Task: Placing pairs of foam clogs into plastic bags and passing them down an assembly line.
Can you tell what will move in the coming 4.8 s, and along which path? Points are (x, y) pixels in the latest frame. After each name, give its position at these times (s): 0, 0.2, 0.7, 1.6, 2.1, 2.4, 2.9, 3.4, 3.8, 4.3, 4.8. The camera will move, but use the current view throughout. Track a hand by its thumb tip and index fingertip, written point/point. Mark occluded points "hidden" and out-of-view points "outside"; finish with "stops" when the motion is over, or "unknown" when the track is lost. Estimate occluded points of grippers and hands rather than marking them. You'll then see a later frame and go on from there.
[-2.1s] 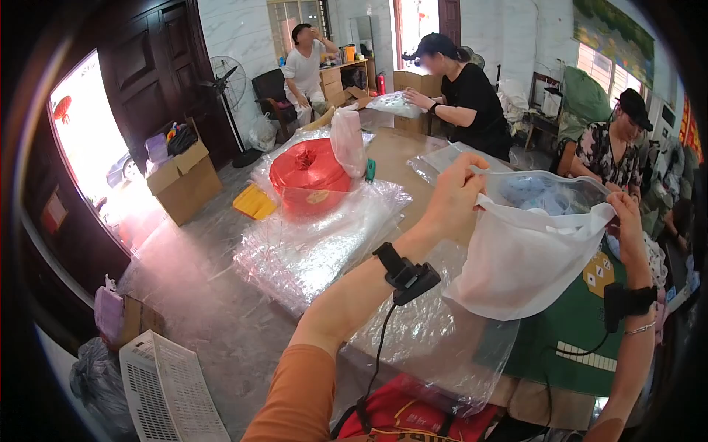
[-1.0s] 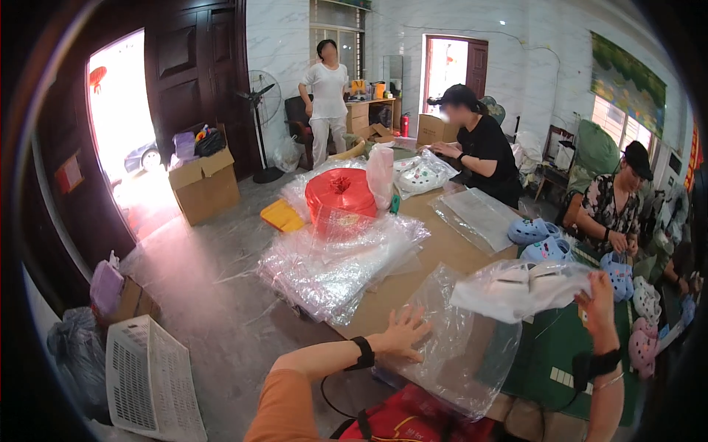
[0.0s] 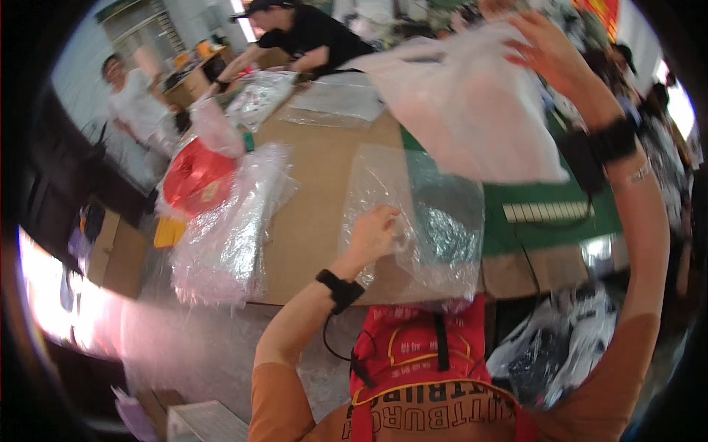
white clogs in a frosted plastic bag: (470, 110) (443, 100) (419, 234) (421, 234) (457, 227) (564, 214) (642, 290) (628, 324) stops
clear plastic bag: (415, 221) (417, 224) (363, 196) (363, 196) (363, 196) (363, 196) (404, 231) (406, 239) (397, 223) (384, 219) (383, 208)
left hand: (393, 223)/(397, 214) (382, 228)/(384, 217) (325, 220)/(335, 222) (370, 277)/(361, 238) (345, 256)/(344, 237) (345, 273)/(345, 247) (343, 274)/(346, 250) (372, 276)/(372, 248) (407, 265)/(406, 240) (376, 262)/(375, 240) (403, 271)/(408, 231)
right hand: (515, 21)/(501, 18) (492, 16)/(488, 19) (480, 314)/(473, 303) (442, 280)/(426, 279) (460, 242)/(441, 251) (566, 248)/(549, 246) (637, 316)/(634, 306) (617, 312)/(614, 304) (433, 321)/(424, 285) (451, 222)/(453, 208) (419, 221)/(422, 198)

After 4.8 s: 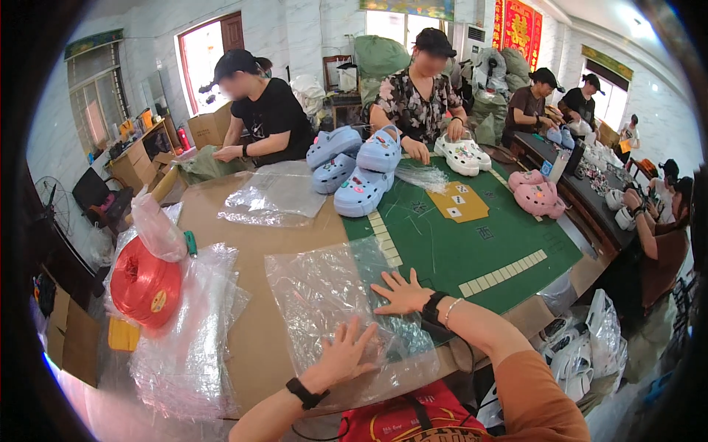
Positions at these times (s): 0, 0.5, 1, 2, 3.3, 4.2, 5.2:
clear plastic bag: (343, 315) (358, 301) (363, 306) (356, 309) (374, 307) (380, 307) (350, 305)
left hand: (373, 364)/(370, 326) (331, 367)/(334, 346) (339, 361)/(351, 347) (330, 381)/(345, 363) (320, 374)/(331, 359) (384, 395)/(393, 381) (377, 378)/(388, 357)
right hand: (377, 312)/(376, 287) (376, 380)/(358, 366) (410, 382)/(392, 377) (421, 344)/(402, 328) (426, 366)/(413, 350) (421, 372)/(413, 351) (423, 364)/(413, 352)

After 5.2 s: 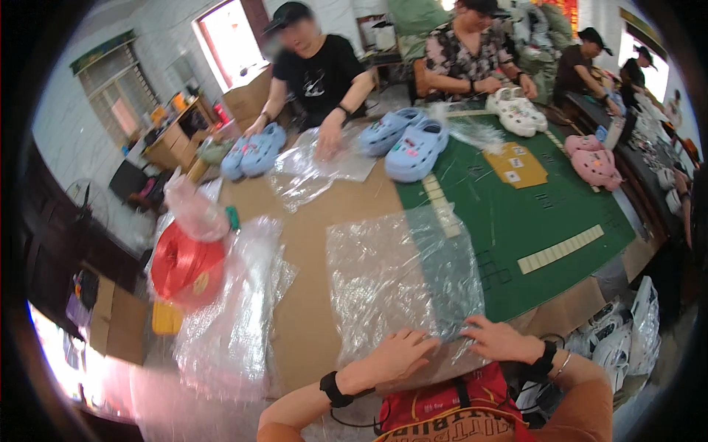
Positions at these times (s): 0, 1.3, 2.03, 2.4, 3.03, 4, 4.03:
left hand: (425, 361)/(438, 339) (440, 365)/(447, 341) (368, 376)/(355, 364) (375, 374)/(363, 360) (362, 376)/(349, 361) (441, 350)/(448, 323) (440, 351)/(447, 323)
right hand: (473, 347)/(464, 333) (466, 337)/(451, 329) (471, 331)/(461, 323) (473, 332)/(466, 320) (473, 335)/(462, 322) (490, 354)/(477, 341) (493, 345)/(480, 331)

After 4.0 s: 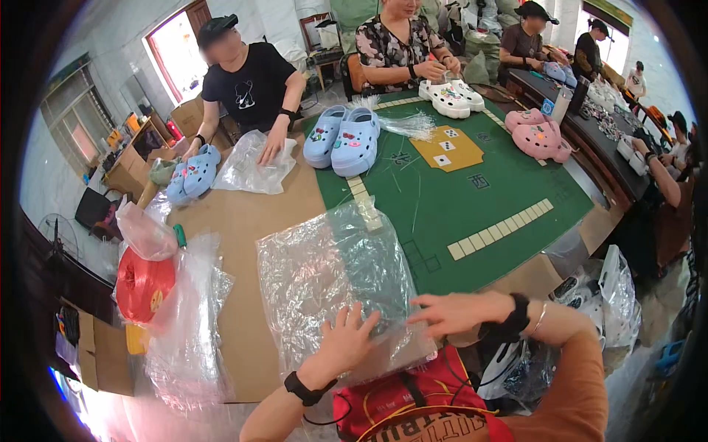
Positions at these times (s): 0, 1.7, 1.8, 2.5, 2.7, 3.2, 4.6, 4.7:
clear plastic bag: (335, 290) (316, 304) (316, 304) (316, 304) (316, 304) (318, 296) (312, 297) (322, 295)
pair of light blue clogs with charms: (342, 139) (313, 217) (312, 231) (329, 289) (331, 285) (336, 281) (241, 329) (229, 326)
left hand: (373, 343)/(375, 314) (363, 310)/(360, 281) (362, 324)/(363, 295) (280, 296)/(280, 268) (294, 289)/(302, 256) (302, 275)/(314, 257) (227, 332)/(218, 327) (213, 336)/(207, 327)
right hand: (426, 334)/(412, 320) (303, 230)/(295, 207) (306, 250)/(292, 227) (424, 351)/(403, 335) (422, 347)/(407, 337) (415, 344)/(398, 325) (409, 293)/(381, 284) (412, 284)/(384, 273)

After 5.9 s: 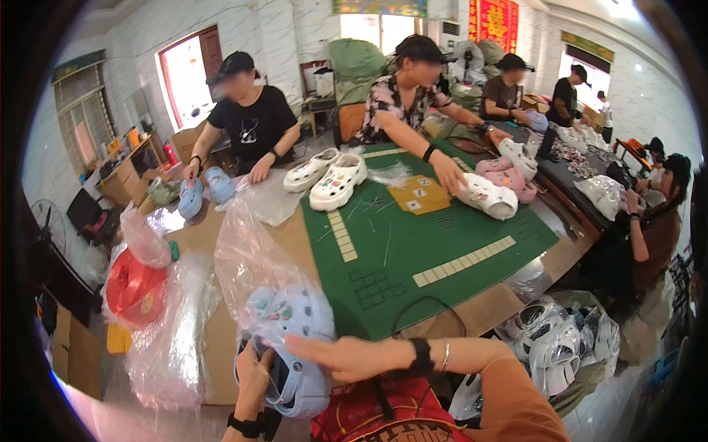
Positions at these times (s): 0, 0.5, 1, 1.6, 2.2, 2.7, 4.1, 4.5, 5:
clear plastic bag: (260, 271) (265, 275) (285, 287) (297, 319) (309, 326) (307, 333) (295, 339) (301, 341) (303, 331)
pair of light blue clogs with charms: (290, 343) (290, 346) (304, 331) (302, 304) (308, 316) (306, 319) (307, 314) (303, 322) (302, 317)
left hand: (272, 354)/(265, 344) (271, 348)/(265, 336) (286, 337)/(271, 325) (291, 305)/(276, 296) (316, 345)/(322, 334) (304, 346)/(305, 322) (316, 319)/(308, 296) (322, 383)/(318, 367) (329, 415)/(329, 401)
right hand: (336, 368)/(291, 344) (346, 348)/(306, 323) (351, 374)/(306, 351) (364, 408)/(319, 401) (374, 380)/(350, 378) (361, 386)/(340, 380) (304, 345)/(269, 329) (336, 351)/(326, 344) (360, 388)/(351, 378)

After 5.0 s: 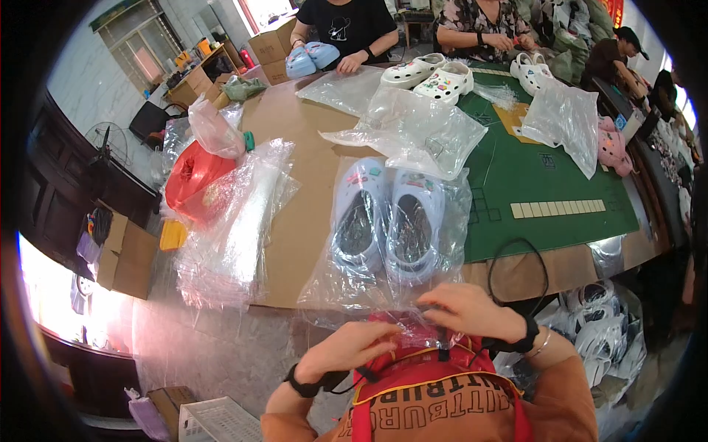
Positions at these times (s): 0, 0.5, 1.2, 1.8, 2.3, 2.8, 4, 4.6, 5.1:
clear plastic bag: (387, 238) (394, 240) (413, 239) (638, 310) (666, 298) (626, 357) (639, 339) stops
pair of light blue clogs with charms: (387, 221) (390, 222) (407, 242) (626, 297) (667, 300) (629, 356) (639, 339) stops
frosted plastic bag with printed logo: (412, 130) (412, 130) (412, 130) (412, 130) (412, 130) (412, 130) (401, 184) (407, 190) (402, 176)
left hand: (387, 341)/(391, 325) (361, 267)/(327, 225) (388, 306)/(385, 281) (556, 328)/(574, 308) (569, 346)/(594, 338) (505, 348)/(525, 338) (404, 246)/(403, 242) (385, 235)/(418, 220) (331, 235)/(353, 213)
right hand: (430, 318)/(424, 304) (444, 276)/(430, 276) (378, 293)/(364, 305) (545, 333)/(535, 316) (664, 296)/(658, 295) (618, 357)/(617, 353) (479, 236)/(466, 216) (479, 195)/(468, 183) (468, 223)/(452, 213)

